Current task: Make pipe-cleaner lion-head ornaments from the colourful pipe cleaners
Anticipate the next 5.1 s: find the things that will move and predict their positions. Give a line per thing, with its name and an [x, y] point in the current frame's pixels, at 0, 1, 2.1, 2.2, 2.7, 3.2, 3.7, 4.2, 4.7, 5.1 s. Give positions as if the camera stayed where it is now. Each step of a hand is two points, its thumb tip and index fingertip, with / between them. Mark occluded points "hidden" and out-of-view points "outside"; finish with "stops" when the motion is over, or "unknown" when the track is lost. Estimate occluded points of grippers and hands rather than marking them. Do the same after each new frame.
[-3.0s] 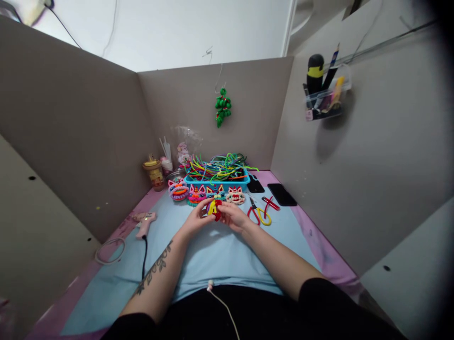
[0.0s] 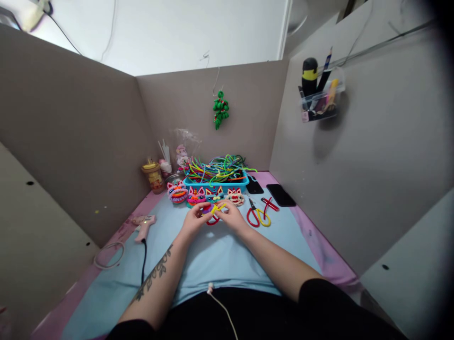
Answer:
left hand: [212, 215]/[210, 205] [208, 209]/[205, 205] [214, 213]/[200, 199] [215, 213]/[199, 198] [216, 213]/[196, 196] [210, 210]/[205, 200] [210, 213]/[204, 205] [213, 214]/[200, 202] [210, 213]/[204, 199] [216, 224]/[214, 205]

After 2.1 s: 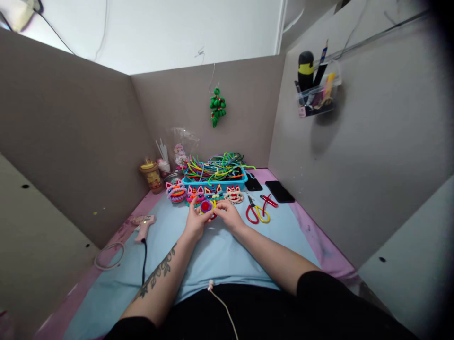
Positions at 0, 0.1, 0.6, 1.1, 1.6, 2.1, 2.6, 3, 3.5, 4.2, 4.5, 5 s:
left hand: [213, 211]/[199, 197] [214, 211]/[198, 197] [215, 211]/[194, 195] [209, 209]/[204, 199] [210, 211]/[203, 203] [212, 213]/[199, 200] [209, 212]/[203, 198] [216, 222]/[212, 203] [211, 217]/[209, 202] [214, 218]/[212, 203] [215, 217]/[213, 203] [214, 217]/[208, 199]

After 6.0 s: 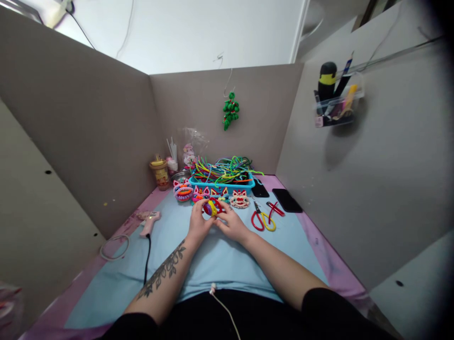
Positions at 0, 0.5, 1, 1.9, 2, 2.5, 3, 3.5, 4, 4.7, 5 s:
red, purple and yellow pipe-cleaner ornament: [213, 208] [215, 209] [217, 211] [215, 209] [216, 210] [222, 213] [217, 209] [217, 208] stops
right hand: [216, 222]/[210, 217] [222, 208]/[223, 213] [220, 212]/[224, 217] [219, 216]/[220, 216] [218, 216]/[219, 215] [225, 205]/[227, 207] [220, 214]/[219, 212] [223, 211]/[223, 213] [227, 206]/[226, 207] [221, 210]/[217, 206] [221, 210]/[219, 209]

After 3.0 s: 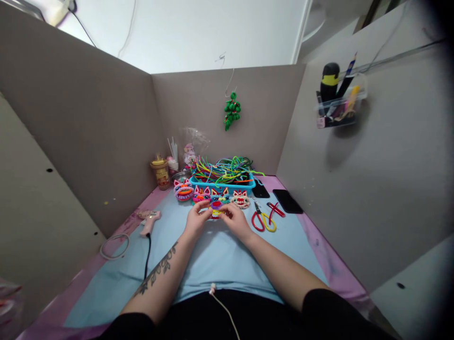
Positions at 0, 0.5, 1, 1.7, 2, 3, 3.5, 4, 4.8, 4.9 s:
left hand: [212, 209]/[209, 202] [215, 212]/[211, 202] [214, 210]/[208, 201] [214, 209]/[208, 202] [215, 211]/[210, 204] [219, 213]/[212, 206] [217, 212]/[211, 206] [218, 213]/[213, 208] stops
right hand: [220, 214]/[219, 212] [223, 211]/[223, 213] [227, 206]/[226, 207] [221, 210]/[218, 206] [221, 210]/[219, 209] [225, 206]/[224, 209] [223, 207]/[221, 210] [221, 208]/[221, 213] stops

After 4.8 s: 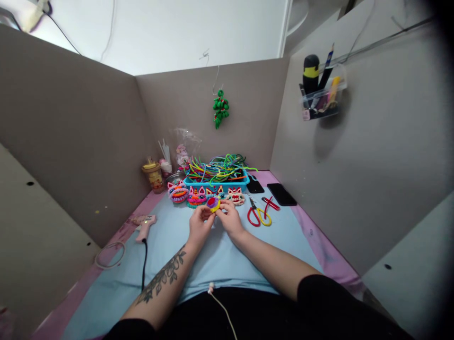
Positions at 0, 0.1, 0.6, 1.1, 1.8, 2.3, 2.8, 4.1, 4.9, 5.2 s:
left hand: [215, 214]/[210, 210] [215, 214]/[210, 210] [215, 215]/[211, 212] [206, 208]/[201, 205] [206, 207]/[206, 203] [201, 206]/[200, 198] [208, 209]/[204, 200] [213, 218]/[211, 204] stops

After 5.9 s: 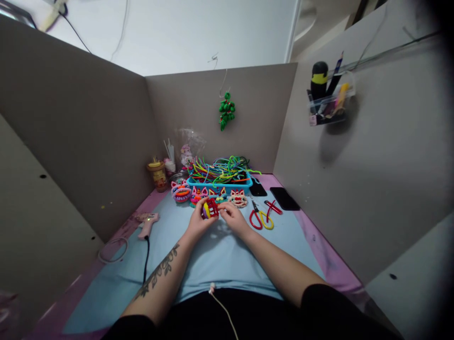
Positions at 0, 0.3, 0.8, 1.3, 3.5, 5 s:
red, purple and yellow pipe-cleaner ornament: [210, 209] [213, 210] [215, 205] [217, 211] [213, 217] [194, 211]
left hand: [216, 217]/[209, 199] [216, 219]/[210, 197] [211, 212]/[209, 202] [212, 212]/[214, 207] [204, 210]/[208, 205] [190, 213]/[189, 206]
right hand: [220, 210]/[217, 210] [220, 209]/[223, 214] [217, 217]/[215, 212] [219, 218]/[217, 207] [221, 230]/[220, 230] [219, 150]/[219, 152]

